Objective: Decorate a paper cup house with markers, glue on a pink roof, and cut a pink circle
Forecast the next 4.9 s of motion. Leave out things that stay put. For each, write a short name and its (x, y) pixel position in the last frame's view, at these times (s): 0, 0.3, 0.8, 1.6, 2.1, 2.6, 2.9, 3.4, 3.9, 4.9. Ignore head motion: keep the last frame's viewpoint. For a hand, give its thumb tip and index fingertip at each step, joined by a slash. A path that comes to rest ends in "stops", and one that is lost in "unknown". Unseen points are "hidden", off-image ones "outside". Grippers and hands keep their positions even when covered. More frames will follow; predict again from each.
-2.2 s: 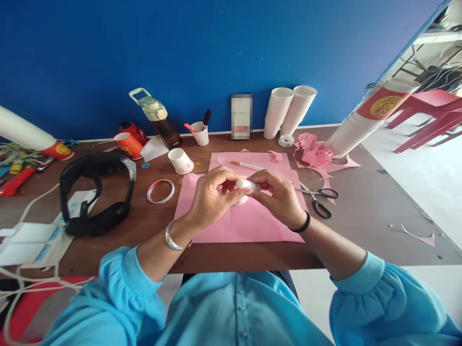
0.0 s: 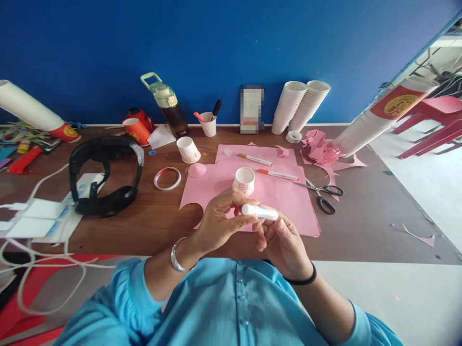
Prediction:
white glue tube: (260, 211) (302, 192) (273, 157) (269, 163) (272, 165) (270, 168) (273, 165) (275, 170) (276, 172) (271, 175)
left hand: (261, 217)/(257, 211) (250, 210)/(230, 170) (256, 189)/(250, 171) (255, 199)/(254, 178) (254, 197)/(250, 178) (255, 194)/(247, 176) (254, 194)/(246, 175) (254, 193)/(246, 175) (253, 193)/(246, 175) (245, 188)/(245, 173)
right hand: (276, 219)/(257, 219) (303, 190)/(295, 188) (266, 159)/(267, 156) (261, 167)/(263, 164) (259, 169)/(265, 166) (258, 172)/(264, 168) (261, 168)/(268, 167) (261, 172)/(269, 170) (261, 174)/(269, 171) (259, 178)/(266, 176)

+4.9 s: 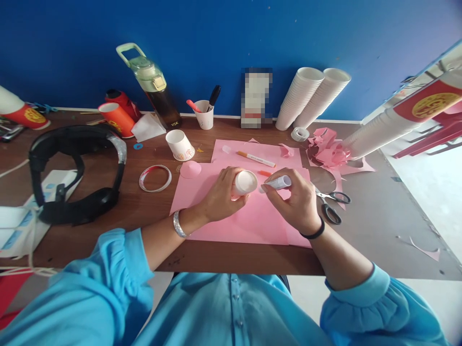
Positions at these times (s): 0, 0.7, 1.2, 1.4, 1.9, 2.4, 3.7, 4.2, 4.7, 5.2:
white glue tube: (277, 183) (265, 194) (263, 193) (271, 192) (264, 192) (266, 193) (263, 203) stops
short white paper cup house: (244, 184) (236, 179) (236, 178) (239, 177) (239, 177) (241, 182) (245, 183) (247, 184) (249, 186) (249, 187)
left hand: (244, 193)/(245, 176) (242, 186)/(238, 172) (245, 188)/(236, 170) (241, 185)/(239, 170) (239, 184)/(239, 173) (242, 188)/(243, 177) (243, 188)/(243, 178) (243, 190)/(248, 176) (243, 194)/(249, 179) (242, 193)/(250, 181)
right hand: (263, 185)/(270, 184) (256, 194)/(257, 193) (254, 195)/(257, 192) (259, 193)/(263, 189) (253, 193)/(257, 193) (255, 194)/(258, 191) (251, 203)/(253, 198) (249, 207)/(250, 200) (249, 207)/(252, 202) (251, 206)/(253, 204)

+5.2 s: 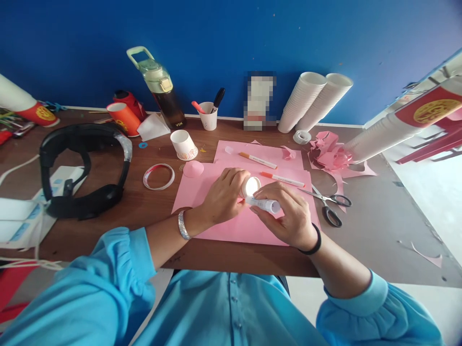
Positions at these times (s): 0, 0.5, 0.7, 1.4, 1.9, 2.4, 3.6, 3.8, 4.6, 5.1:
white glue tube: (264, 204) (276, 180) (274, 181) (273, 194) (281, 181) (279, 184) (275, 187) (289, 174) (268, 182) (254, 199)
short white paper cup house: (250, 187) (250, 192) (249, 192) (250, 195) (252, 196) (246, 186) (245, 185) (246, 186) (242, 195) (242, 195)
left hand: (244, 193)/(251, 182) (254, 198)/(253, 186) (258, 201)/(251, 187) (249, 198)/(252, 190) (251, 200)/(252, 191) (249, 191)/(247, 179) (252, 196)/(247, 180) (258, 203)/(248, 177) (259, 196)/(263, 163) (265, 209)/(272, 187)
right hand: (252, 206)/(255, 203) (276, 177)/(273, 177) (275, 177)/(276, 172) (261, 197)/(271, 185) (270, 184)/(278, 176) (267, 187)/(276, 180) (268, 189)/(268, 185) (280, 175)/(292, 169) (285, 181)/(267, 179) (277, 193)/(261, 201)

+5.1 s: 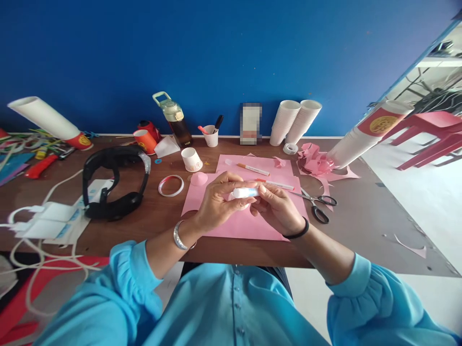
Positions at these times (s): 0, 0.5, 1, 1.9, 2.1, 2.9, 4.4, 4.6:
white glue tube: (245, 193) (241, 197) (242, 217) (241, 231) (244, 233) (245, 233) (254, 201) (251, 202)
left hand: (253, 200)/(257, 183) (253, 201)/(248, 199) (253, 219)/(246, 220) (244, 230)/(246, 210) (243, 231)/(243, 212) (237, 227)/(241, 219) (225, 200)/(237, 186) (224, 198)/(237, 189)
right hand: (260, 187)/(251, 195) (250, 207)/(253, 198) (250, 227)/(254, 219) (248, 240)/(242, 230) (247, 239)/(242, 228) (247, 240)/(242, 226) (234, 204)/(240, 178) (233, 204)/(237, 180)

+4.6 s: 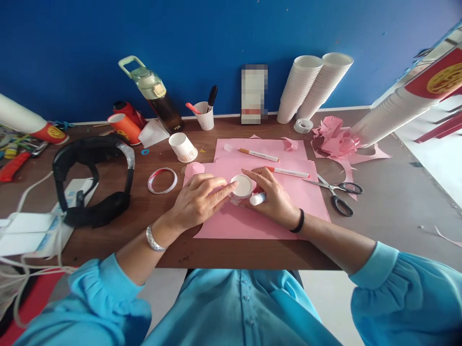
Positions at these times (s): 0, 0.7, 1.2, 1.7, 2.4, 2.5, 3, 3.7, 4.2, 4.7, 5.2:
white glue tube: (258, 199) (282, 175) (272, 174) stops
left hand: (225, 195)/(240, 184) (222, 195)/(230, 180) (224, 197)/(230, 181) (226, 200)/(235, 188) (215, 195)/(233, 188) (215, 193)/(233, 186) (209, 191)/(231, 177) (212, 192)/(233, 178) (216, 189)/(237, 175) (213, 185)/(230, 173) (211, 196)/(237, 180)
right hand: (236, 202)/(239, 172) (267, 176)/(271, 162) (242, 209)/(243, 165) (231, 200)/(235, 180) (233, 204)/(235, 183) (234, 204)/(235, 183) (234, 203)/(238, 181) (234, 204)/(236, 182) (233, 208)/(233, 184) stops

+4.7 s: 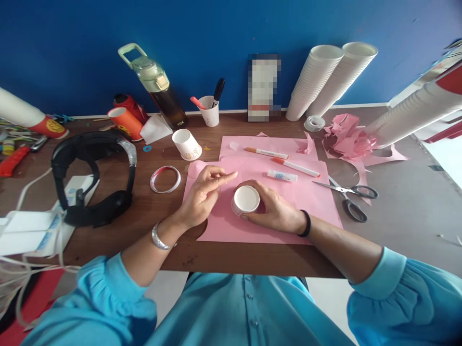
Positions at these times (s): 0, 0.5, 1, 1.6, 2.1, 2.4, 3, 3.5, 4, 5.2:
short white paper cup house: (246, 200) (246, 198) (247, 197) (249, 195) (251, 193) (252, 191) (247, 194) stops
pink paper cone roof: (196, 168) (196, 168) (196, 168) (196, 168) (196, 168) (196, 168) (196, 168) (202, 171) (204, 169) (259, 178)
left hand: (219, 185)/(238, 173) (217, 197)/(246, 182) (221, 194)/(243, 185) (211, 191)/(230, 169) (232, 201)/(249, 190) (221, 204)/(244, 195) (189, 195)/(182, 162) (198, 179)/(203, 151) (193, 177)/(209, 153) (247, 193)/(270, 147)
right hand: (240, 214)/(238, 190) (240, 211)/(239, 187) (240, 211)/(241, 188) (241, 208)/(243, 184) (240, 207)/(243, 184) (241, 204)/(246, 181) (242, 208)/(242, 173) (255, 201)/(263, 154) (260, 194)/(268, 152) (276, 183)/(271, 158)

